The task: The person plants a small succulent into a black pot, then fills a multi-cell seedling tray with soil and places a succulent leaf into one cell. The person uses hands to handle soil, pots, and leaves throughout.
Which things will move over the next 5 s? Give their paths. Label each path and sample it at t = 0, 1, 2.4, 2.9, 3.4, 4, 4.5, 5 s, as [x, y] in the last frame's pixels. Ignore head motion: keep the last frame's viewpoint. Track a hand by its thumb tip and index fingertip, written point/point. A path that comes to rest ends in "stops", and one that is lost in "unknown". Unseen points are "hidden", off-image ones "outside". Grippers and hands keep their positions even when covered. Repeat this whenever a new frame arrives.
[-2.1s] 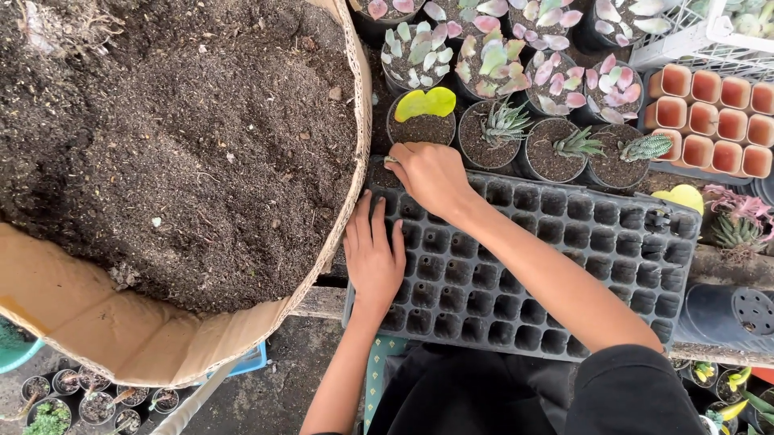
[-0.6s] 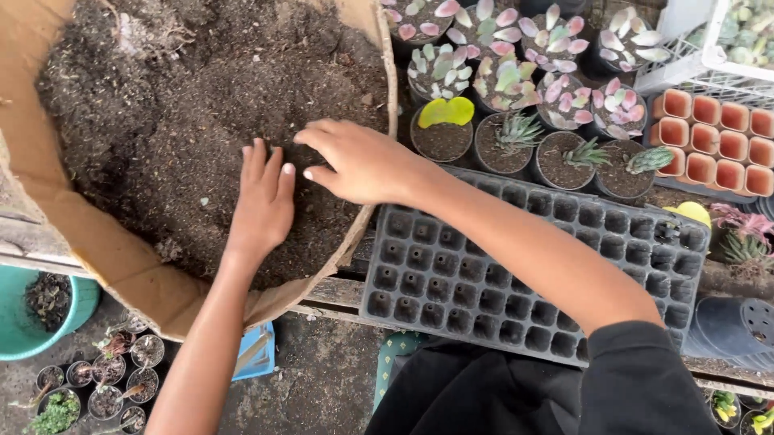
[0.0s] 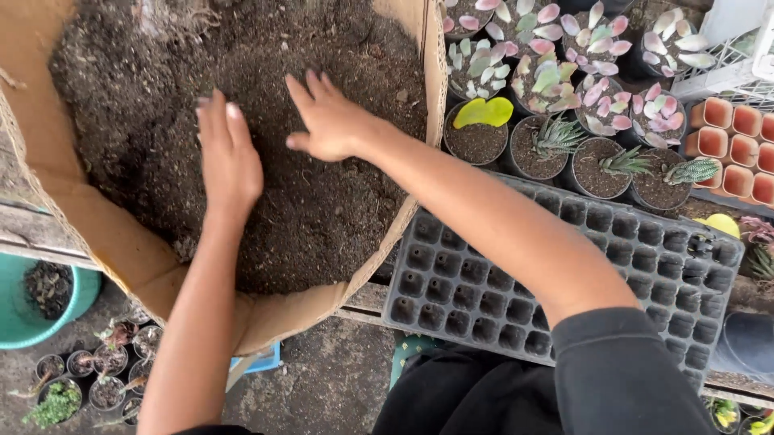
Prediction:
handful of dark soil: hidden [302, 137] [474, 178] [477, 179] [466, 179] stops
left hand: [228, 111]/[218, 93] [270, 132]/[284, 112] [460, 193]/[468, 175] [467, 204]/[472, 184] [480, 220]/[480, 199] [470, 227]/[477, 203] stops
right hand: [287, 146]/[289, 81] [316, 146]/[318, 157] [478, 188]/[467, 173] [491, 177]/[477, 169] [493, 228]/[484, 194] [481, 221]/[472, 188] [477, 213]/[466, 188] [476, 214]/[469, 187]

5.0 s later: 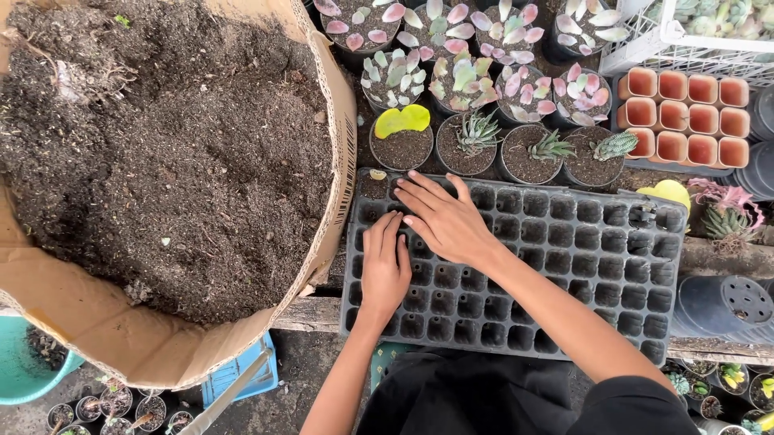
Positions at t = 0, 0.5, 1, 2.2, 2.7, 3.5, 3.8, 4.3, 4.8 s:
handful of dark soil: hidden hidden hidden [235, 213] [234, 216] [411, 178] [405, 188] [400, 187] [398, 185]
left hand: [399, 237]/[404, 214] [398, 237]/[403, 214] [398, 238]/[403, 215] [157, 205]/[169, 178] [138, 209]/[170, 179] [330, 227]/[382, 180] [363, 227]/[392, 200] [370, 218]/[391, 198] [373, 223]/[388, 202]
right hand: [404, 220]/[398, 195] [412, 220]/[406, 190] [408, 221]/[399, 193] [252, 229]/[232, 198] [256, 216]/[256, 219] [399, 191]/[386, 181] [402, 190]/[394, 181] [407, 198]/[396, 181] [417, 218]/[407, 205]

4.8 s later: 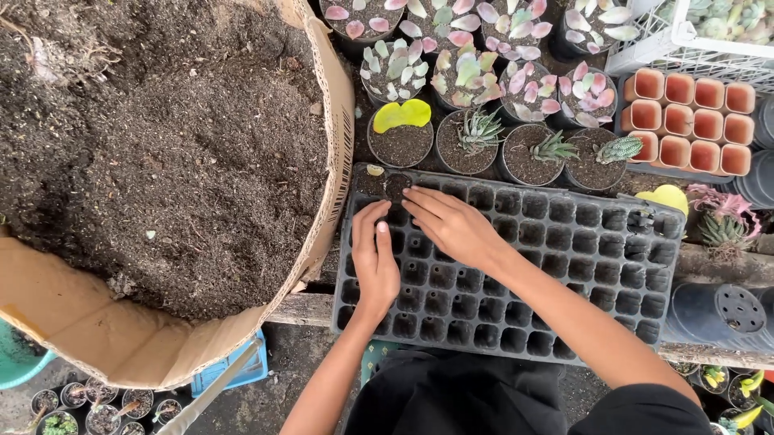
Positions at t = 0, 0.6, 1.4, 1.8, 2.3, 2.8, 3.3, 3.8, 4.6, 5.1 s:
left hand: [371, 224]/[387, 202] [374, 228]/[388, 205] [372, 231]/[385, 210] [374, 231]/[386, 210] [376, 233]/[387, 212] [379, 232]/[389, 211] [381, 234]/[389, 213] [384, 234]/[392, 213] [390, 234]/[395, 214] [392, 235]/[396, 214]
right hand: [416, 218]/[405, 204] [396, 226]/[386, 191] [406, 220]/[393, 186] [403, 223]/[393, 185] [409, 222]/[396, 187] [412, 225]/[397, 194] [395, 234]/[384, 199] [403, 238]/[401, 193] [408, 235]/[403, 195] [400, 231]/[393, 191]

